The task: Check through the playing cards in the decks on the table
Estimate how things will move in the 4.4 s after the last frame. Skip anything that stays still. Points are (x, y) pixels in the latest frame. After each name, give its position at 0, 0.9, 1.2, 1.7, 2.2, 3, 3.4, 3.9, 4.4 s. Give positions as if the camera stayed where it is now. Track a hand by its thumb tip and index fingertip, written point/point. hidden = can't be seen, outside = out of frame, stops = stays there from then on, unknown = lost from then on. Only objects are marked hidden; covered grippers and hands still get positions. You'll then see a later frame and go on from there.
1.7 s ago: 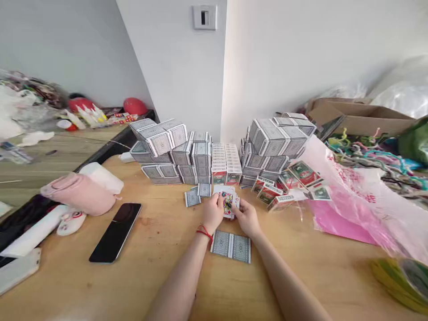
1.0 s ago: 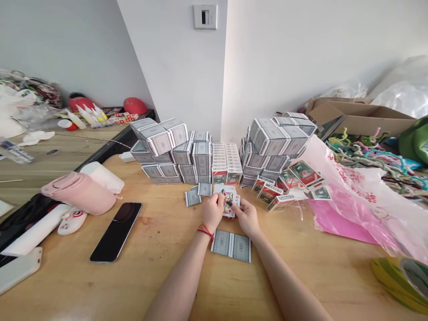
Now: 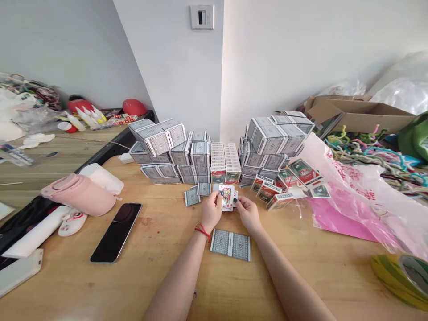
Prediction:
small bunch of face playing cards: (227, 198) (231, 199) (230, 199) (231, 202) (236, 201) (229, 197) (229, 198) (228, 201) (224, 208)
left hand: (222, 196)/(222, 203) (227, 200)/(227, 207) (226, 200)/(225, 206) (228, 203)/(228, 208) (235, 207)/(234, 209) (226, 201)/(228, 205) (224, 198)/(223, 206) (224, 199)/(220, 209) (228, 201)/(229, 200)
right hand: (235, 200)/(230, 199) (240, 203)/(236, 197) (239, 201)/(236, 193) (239, 199)/(237, 199) (240, 199)/(239, 202) (235, 202)/(235, 206) (238, 198)/(233, 201) (234, 201)/(235, 212) (229, 205)/(232, 215)

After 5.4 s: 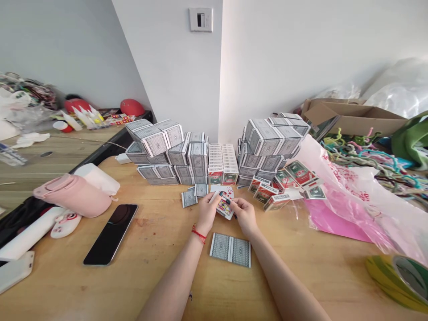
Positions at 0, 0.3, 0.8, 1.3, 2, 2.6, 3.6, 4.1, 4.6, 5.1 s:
right hand: (230, 202)/(229, 205) (237, 198)/(237, 201) (237, 199)/(236, 202) (230, 203)/(228, 204) (237, 199)/(236, 200) (232, 201)/(232, 199) (233, 202)/(230, 202) stops

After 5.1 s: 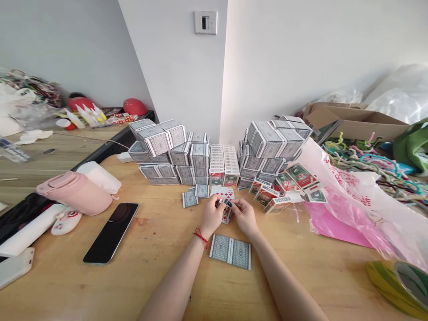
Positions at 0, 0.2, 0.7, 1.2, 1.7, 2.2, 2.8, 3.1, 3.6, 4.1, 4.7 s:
small bunch of face playing cards: (227, 212) (226, 213) (225, 216) (225, 218) (225, 218) (226, 217) (228, 204) (224, 200) (224, 201) (227, 202) (226, 205)
left hand: (225, 204)/(225, 204) (224, 201)/(224, 205) (221, 200)/(220, 209) (223, 202)/(220, 210) (223, 202)/(220, 212) (225, 204)/(223, 213) (230, 204)/(226, 204) (224, 199)/(221, 200) stops
right hand: (230, 203)/(230, 204) (230, 204)/(229, 204) (226, 206)/(226, 212) (227, 207)/(225, 212) (227, 208)/(228, 214) (227, 207)/(229, 215) (236, 199)/(232, 203) (234, 200)/(230, 203) (231, 204)/(231, 195) (232, 202)/(237, 205) (231, 201)/(229, 202)

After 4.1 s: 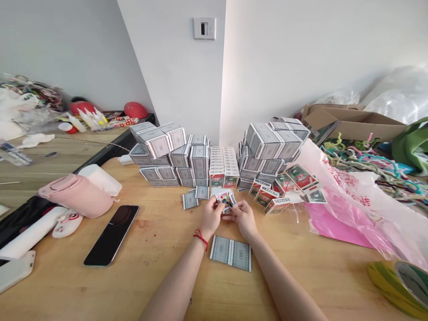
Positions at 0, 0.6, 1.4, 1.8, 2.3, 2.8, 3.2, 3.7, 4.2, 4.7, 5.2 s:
small bunch of face playing cards: (227, 203) (226, 206) (225, 207) (226, 210) stops
right hand: (232, 203)/(237, 207) (231, 202)/(229, 203) (231, 204)/(229, 202) (231, 204)/(230, 204) (230, 205)/(229, 203) (229, 206)/(230, 205) (232, 206)/(231, 206) (234, 209)/(229, 209) stops

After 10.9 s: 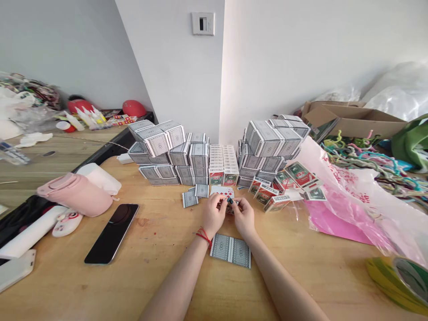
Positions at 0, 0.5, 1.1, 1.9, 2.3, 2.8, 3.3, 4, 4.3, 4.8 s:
small bunch of face playing cards: (229, 206) (230, 207) (230, 205) (227, 197) (225, 197) (227, 203) (230, 205) (229, 198) (232, 199) (231, 202)
left hand: (226, 201)/(227, 203) (225, 204)/(226, 210) (224, 202)/(226, 204) (223, 201)/(223, 192) (218, 199)/(220, 188) (221, 198)/(222, 196) (223, 201)/(228, 194) (217, 198)/(216, 192) (220, 200)/(219, 197) (232, 211)/(231, 209)
right hand: (231, 201)/(232, 202) (232, 203)/(232, 209) (235, 203)/(231, 202) (232, 203)/(230, 196) (232, 203)/(230, 194) (233, 200)/(228, 202) (233, 200)/(228, 200) (241, 194)/(233, 193) (243, 194)/(236, 193) (237, 198)/(237, 205)

